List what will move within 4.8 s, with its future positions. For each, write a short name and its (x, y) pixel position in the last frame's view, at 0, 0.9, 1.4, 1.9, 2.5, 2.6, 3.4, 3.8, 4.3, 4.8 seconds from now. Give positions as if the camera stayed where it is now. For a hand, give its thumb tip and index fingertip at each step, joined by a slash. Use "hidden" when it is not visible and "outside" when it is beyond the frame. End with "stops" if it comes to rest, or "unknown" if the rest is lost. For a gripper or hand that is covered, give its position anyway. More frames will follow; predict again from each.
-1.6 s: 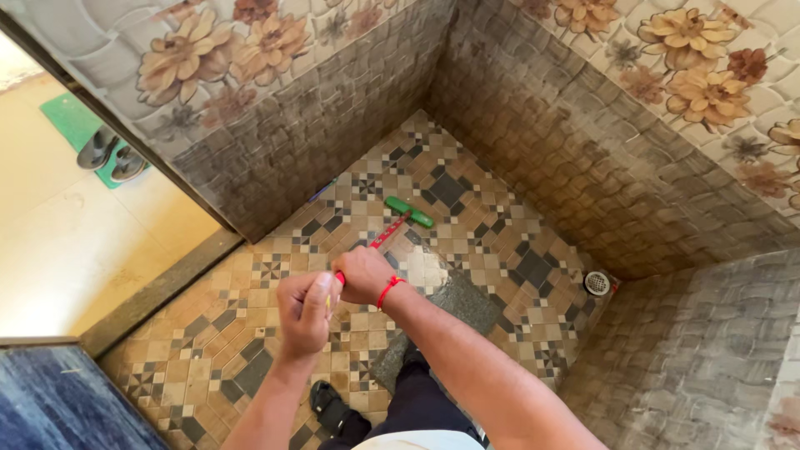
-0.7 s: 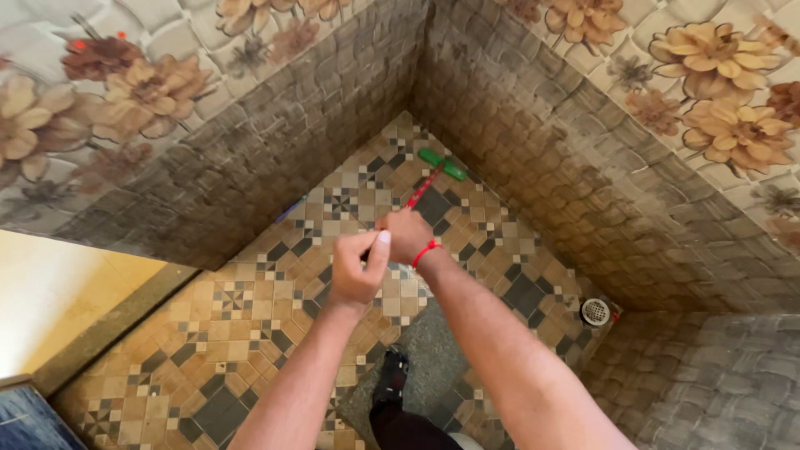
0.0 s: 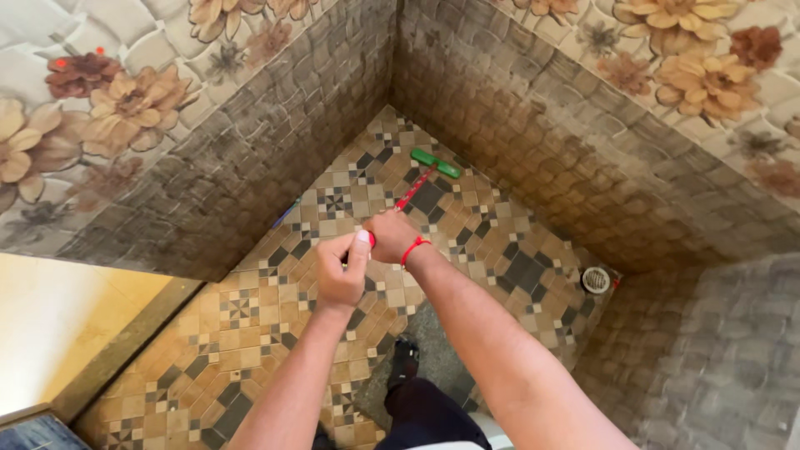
floor scrub brush with long red handle and green head: (402, 202) (307, 373) (355, 320) (440, 224) (468, 186) (466, 191) (329, 341) (310, 383) (361, 352) (473, 283)
left hand: (365, 234)/(362, 258) (245, 446)/outside (314, 380)/(302, 405) (433, 259)/(418, 278) (441, 198)/(435, 225) (433, 199)/(426, 228) (206, 348)/(194, 397) (201, 391)/(185, 432) (281, 365)/(284, 398) (431, 298)/(432, 323)
right hand: (367, 246)/(372, 241) (265, 394)/(272, 384) (322, 347)/(331, 340) (401, 258)/(406, 249) (412, 216)/(417, 212) (406, 220)/(409, 214) (248, 368)/(275, 340) (240, 392)/(266, 364) (306, 364)/(316, 340) (426, 310)/(426, 289)

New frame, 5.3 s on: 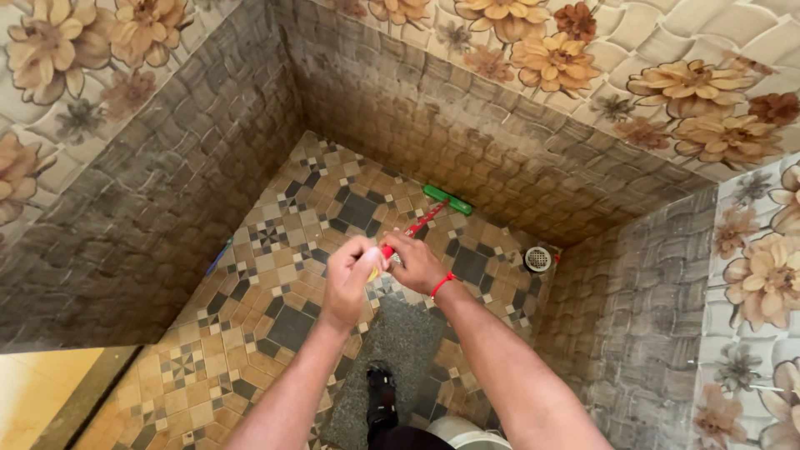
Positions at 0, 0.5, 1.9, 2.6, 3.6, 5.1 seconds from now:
floor scrub brush with long red handle and green head: (412, 230) (388, 251) (304, 339) (409, 243) (308, 391) (494, 320)
left hand: (373, 251)/(378, 265) (339, 278)/(352, 280) (228, 379)/(235, 394) (380, 278)/(385, 276) (219, 408)/(217, 428) (455, 360)/(456, 363)
right hand: (381, 263)/(383, 247) (351, 284)/(355, 271) (262, 363)/(269, 348) (384, 277)/(381, 262) (245, 396)/(263, 375) (446, 349)/(453, 332)

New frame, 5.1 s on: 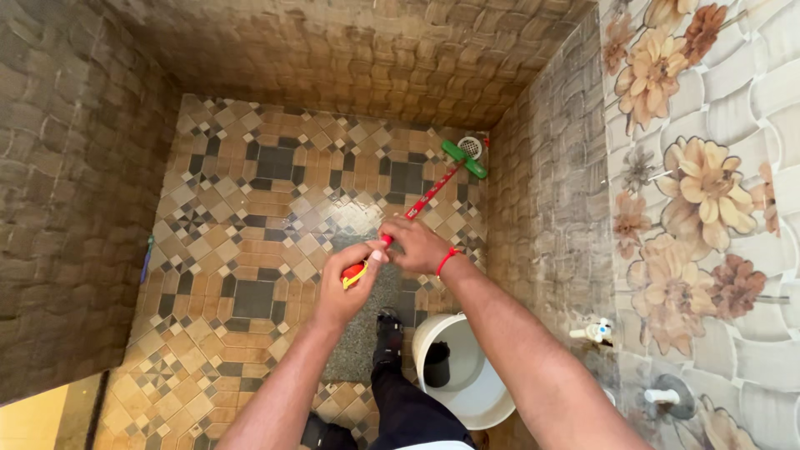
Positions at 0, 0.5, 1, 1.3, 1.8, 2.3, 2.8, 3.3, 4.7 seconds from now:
floor scrub brush with long red handle and green head: (415, 210) (317, 278) (223, 338) (240, 315) (347, 202) (390, 153) (364, 200) (262, 288) (225, 346)
left hand: (378, 256)/(382, 259) (255, 330)/(266, 325) (138, 401)/(155, 408) (170, 374)/(183, 376) (313, 241)/(318, 240) (356, 186)/(364, 189) (318, 243)/(327, 245) (173, 311)/(182, 334) (125, 409)/(140, 427)
right hand: (382, 256)/(385, 238) (280, 320)/(287, 301) (187, 379)/(195, 358) (210, 356)/(216, 336) (321, 244)/(323, 228) (362, 200)/(362, 183) (330, 250)/(332, 232) (223, 314)/(226, 307) (181, 395)/(196, 360)

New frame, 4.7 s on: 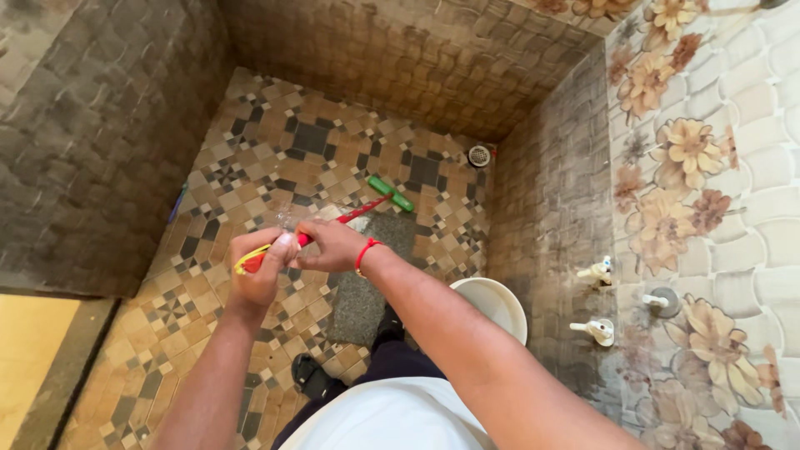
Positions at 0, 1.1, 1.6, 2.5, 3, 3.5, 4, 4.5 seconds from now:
floor scrub brush with long red handle and green head: (345, 219) (470, 108) (441, 122) (270, 230) (274, 240) (289, 188) (342, 110) (366, 42)
left hand: (287, 237)/(290, 258) (472, 124)/(466, 132) (434, 145)/(428, 153) (245, 286)/(239, 295) (228, 303)/(229, 310) (265, 231)/(250, 269) (352, 117)/(345, 150) (384, 24)/(378, 53)
right hand: (294, 265)/(304, 242) (441, 156)/(443, 152) (410, 172)/(412, 167) (260, 281)/(261, 272) (269, 287)/(270, 277) (261, 252)/(257, 239) (334, 174)/(342, 168) (353, 104)/(363, 101)

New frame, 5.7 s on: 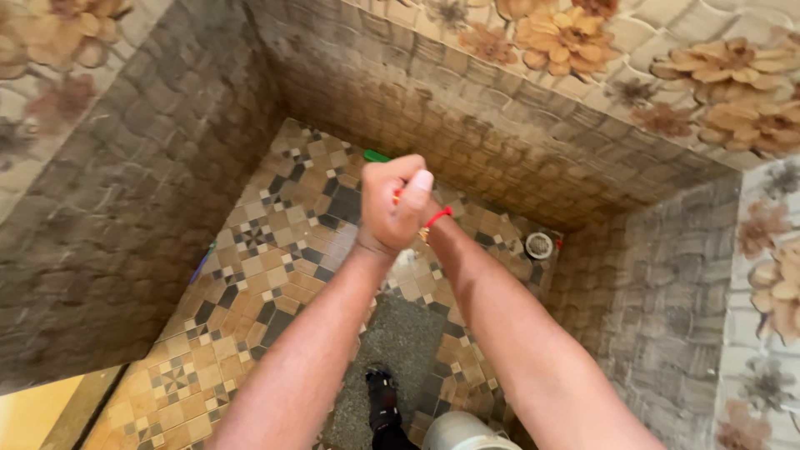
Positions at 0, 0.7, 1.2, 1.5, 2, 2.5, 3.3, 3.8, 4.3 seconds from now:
floor scrub brush with long red handle and green head: (396, 195) (325, 257) (196, 424) outside outside (303, 366) (354, 291) outside outside
left hand: (428, 174)/(405, 193) (273, 324)/(281, 349) outside outside outside (182, 443)/outside (308, 365)/(295, 391) outside outside
right hand: (391, 169)/(394, 183) (301, 293)/(309, 283) (184, 442)/(197, 419) outside (176, 449)/(192, 434) (261, 366)/(278, 355) (316, 321)/(319, 307) outside outside

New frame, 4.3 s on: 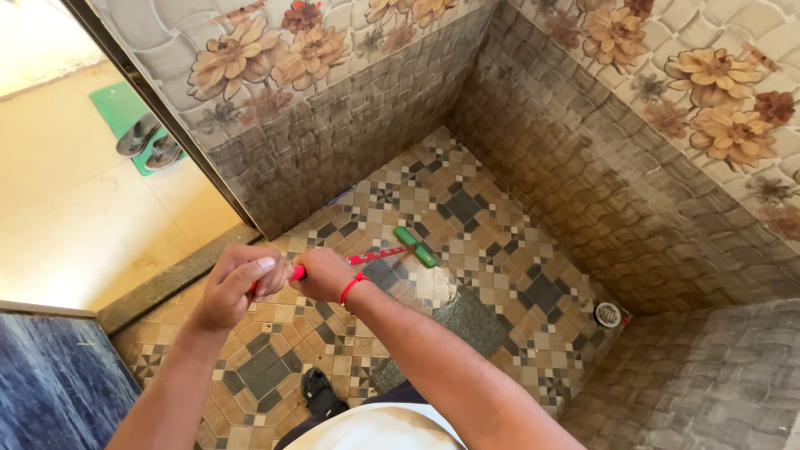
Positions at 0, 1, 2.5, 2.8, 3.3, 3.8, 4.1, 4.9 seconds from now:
floor scrub brush with long red handle and green head: (356, 259) (498, 209) (310, 255) (334, 243) (415, 179) (488, 153) (493, 153) (384, 216)
left hand: (264, 262)/(252, 293) (475, 214)/(470, 236) (183, 256)/(199, 297) (222, 247)/(235, 286) (358, 169)/(366, 204) (461, 146)/(461, 175) (470, 157)/(471, 183) (302, 206)/(302, 243)
right hand: (291, 280)/(303, 279) (448, 241)/(447, 234) (247, 290)/(262, 285) (278, 278)/(290, 280) (364, 218)/(372, 217) (443, 195)/(447, 189) (454, 199)/(454, 191) (320, 247)/(329, 248)

